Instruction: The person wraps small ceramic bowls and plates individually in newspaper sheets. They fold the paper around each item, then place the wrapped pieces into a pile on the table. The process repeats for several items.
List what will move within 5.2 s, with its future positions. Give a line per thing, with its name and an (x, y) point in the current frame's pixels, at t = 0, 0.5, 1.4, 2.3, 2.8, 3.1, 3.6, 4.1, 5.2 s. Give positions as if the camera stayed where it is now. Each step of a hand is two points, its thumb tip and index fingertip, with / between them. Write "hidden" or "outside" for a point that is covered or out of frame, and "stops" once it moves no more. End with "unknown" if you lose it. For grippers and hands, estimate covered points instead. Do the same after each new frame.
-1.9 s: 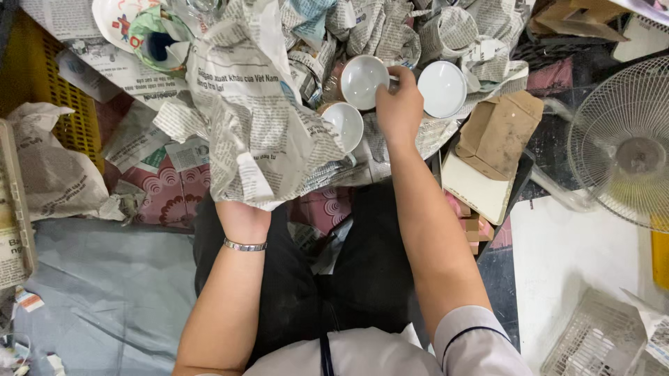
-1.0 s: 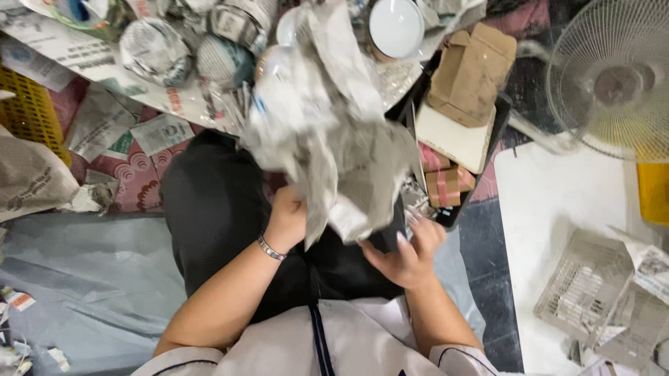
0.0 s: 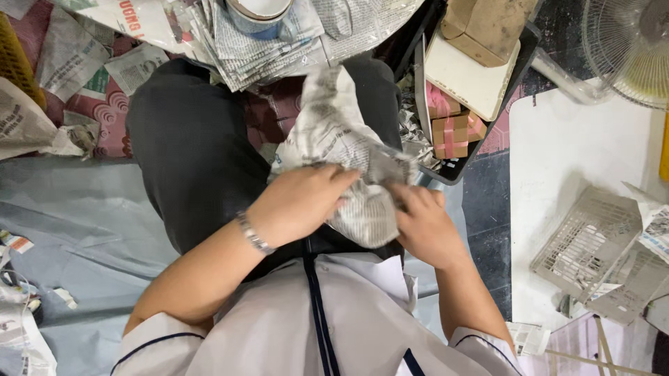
newspaper sheet with blue headline: (343, 162) (363, 166) (349, 189) (356, 199) (359, 182) (355, 217) (358, 205) (349, 202) (359, 174)
left hand: (345, 204)/(358, 170) (330, 156)/(330, 131) (310, 139)/(313, 142) (318, 156)/(303, 157) (323, 157)/(303, 149) (337, 208)/(371, 198) (336, 236)/(375, 180) (343, 220)/(364, 200) (311, 173)/(311, 144)
right hand: (397, 230)/(386, 205) (422, 171)/(420, 154) (418, 158)/(416, 155) (418, 161)/(421, 166) (420, 167)/(431, 162) (403, 211)/(400, 207) (468, 292)/(395, 239) (404, 218)/(402, 211) (417, 159)/(411, 156)

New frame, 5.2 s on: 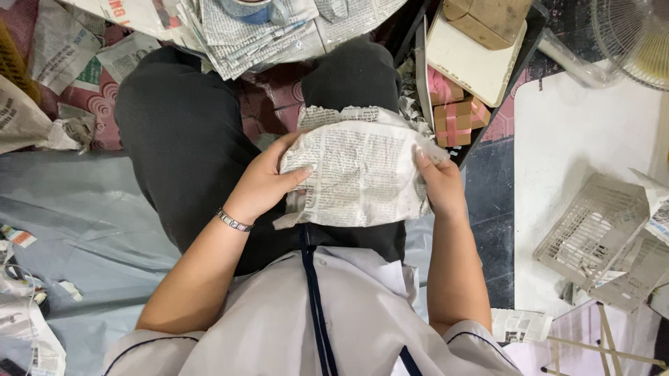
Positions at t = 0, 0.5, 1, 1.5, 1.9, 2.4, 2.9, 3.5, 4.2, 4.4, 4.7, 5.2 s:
newspaper sheet with blue headline: (358, 170) (354, 161) (350, 151) (356, 151) (372, 149) (373, 150) (383, 160) (360, 184) (356, 177) (359, 171) (364, 173) (357, 165)
left hand: (307, 171)/(308, 139) (296, 149)/(304, 139) (361, 254)/(374, 220) (388, 217)/(388, 172) (373, 203)/(384, 168) (369, 227)/(384, 168) (347, 188)/(375, 167) (351, 236)/(383, 184) (342, 229)/(363, 195) (309, 266)/(336, 217) (328, 212)/(332, 197) (317, 146)/(317, 154)
right hand: (418, 154)/(412, 151) (417, 126)/(420, 119) (411, 133)/(415, 121) (421, 117)/(417, 116) (463, 162)/(446, 149) (456, 178)/(454, 180) (444, 220)/(443, 228) (435, 240)/(427, 225) (394, 224)/(388, 213) (394, 207)/(394, 202) (405, 182)/(405, 173) (400, 156)/(408, 171)

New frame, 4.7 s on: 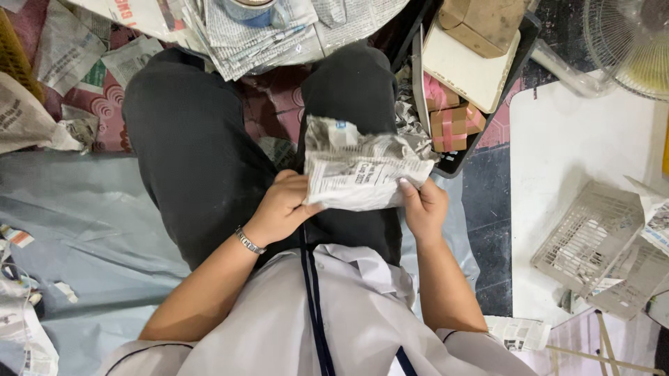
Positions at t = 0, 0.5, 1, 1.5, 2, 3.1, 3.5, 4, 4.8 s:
newspaper sheet with blue headline: (364, 172) (357, 164) (353, 156) (362, 153) (366, 158) (354, 199) (344, 172) (338, 170) (345, 170)
left hand: (328, 210)/(333, 195) (318, 145)/(318, 153) (323, 133)/(296, 108) (368, 192)/(360, 127) (373, 224)/(379, 183) (336, 234)/(351, 215) (320, 189)/(310, 203) (322, 178)/(309, 172) (323, 183)/(319, 174)
right hand: (404, 182)/(405, 173) (400, 156)/(407, 171) (394, 138)/(411, 132) (397, 136)/(397, 115) (418, 174)/(420, 174) (385, 214)/(365, 192) (373, 181)/(387, 183) (357, 151)/(385, 145) (344, 184)/(357, 174)

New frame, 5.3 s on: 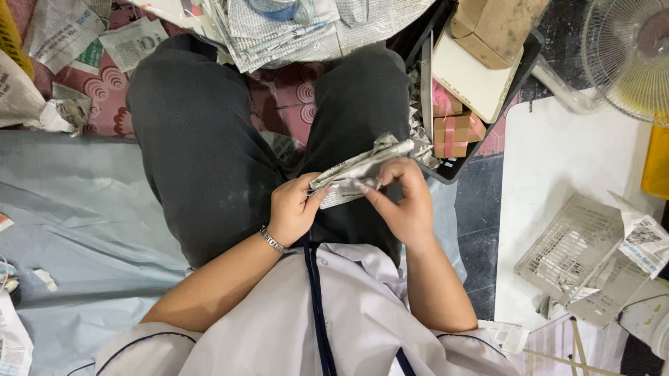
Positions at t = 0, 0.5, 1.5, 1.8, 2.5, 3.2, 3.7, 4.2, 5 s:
newspaper sheet with blue headline: (355, 172) (355, 172) (354, 177) (374, 179) (279, 136) (264, 125) (262, 120) (277, 120) (302, 172)
left hand: (329, 187)/(323, 176) (329, 189)/(325, 179) (333, 184)/(338, 184) (325, 192)/(318, 138) (260, 140)/(279, 126) (235, 143)/(259, 122) (229, 135)/(256, 113) (265, 129)/(280, 122) (289, 196)/(275, 113)
right hand: (367, 190)/(386, 183) (361, 190)/(376, 169) (367, 209)/(352, 182) (384, 187)/(373, 176) (304, 167)/(320, 131) (293, 187)/(314, 166) (305, 175)/(315, 170) (330, 173)/(368, 136) (337, 180)/(334, 173)

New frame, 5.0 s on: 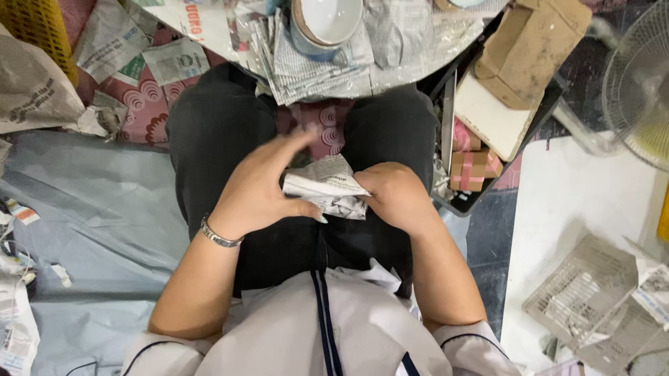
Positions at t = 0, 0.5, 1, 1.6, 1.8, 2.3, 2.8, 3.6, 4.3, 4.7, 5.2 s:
newspaper sheet with blue headline: (327, 188) (306, 145) (265, 109) (301, 85) (313, 79) (310, 86) (311, 93) (291, 60) stops
stack of tan and blue cups: (326, 22) (326, 22) (328, 43) (372, 50) (404, 40) (347, 40) (329, 39) (324, 5) stops
left hand: (317, 212)/(311, 134) (277, 138)/(280, 133) (215, 119)/(228, 111) (271, 62)/(268, 62) (286, 53)/(272, 65) (293, 44)/(283, 55) (292, 55)/(288, 43) (279, 92)/(279, 81) (334, 102)/(346, 96) (315, 95)/(327, 90) (319, 95)/(331, 88)
right hand: (360, 198)/(358, 191) (346, 127)/(350, 103) (341, 65)/(362, 54) (379, 79)/(384, 57) (412, 71)/(419, 54) (369, 72)/(372, 54) (350, 68)/(350, 50) (322, 83)/(365, 17) (341, 57)/(373, 1) outside outside

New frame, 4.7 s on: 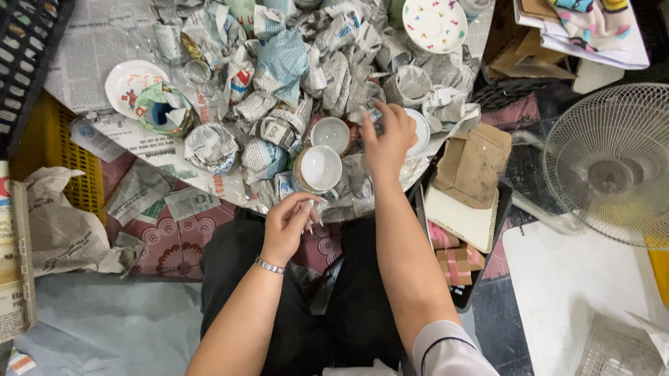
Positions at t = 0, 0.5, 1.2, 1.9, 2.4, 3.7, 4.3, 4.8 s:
crumpled torn newspaper sheet: (365, 92) (368, 93) (392, 90) (350, 162) (291, 196) (317, 187) (289, 163) (293, 170)
small white ceramic plate: hidden hidden hidden hidden hidden (308, 207) (389, 143) (377, 98)
left hand: (309, 206)/(318, 201) (312, 205)/(321, 199) (319, 208)/(327, 199) (283, 227)/(284, 161) (270, 216)/(288, 189) (274, 203)/(295, 210) (272, 194)/(278, 178) (279, 202)/(266, 175)
right hand: (365, 117)/(379, 105) (355, 111)/(367, 122) (389, 100)/(390, 93) (361, 189)/(369, 164) (310, 201)/(330, 161) (320, 203)/(324, 181) (397, 151)/(399, 141) (388, 111)/(390, 103)

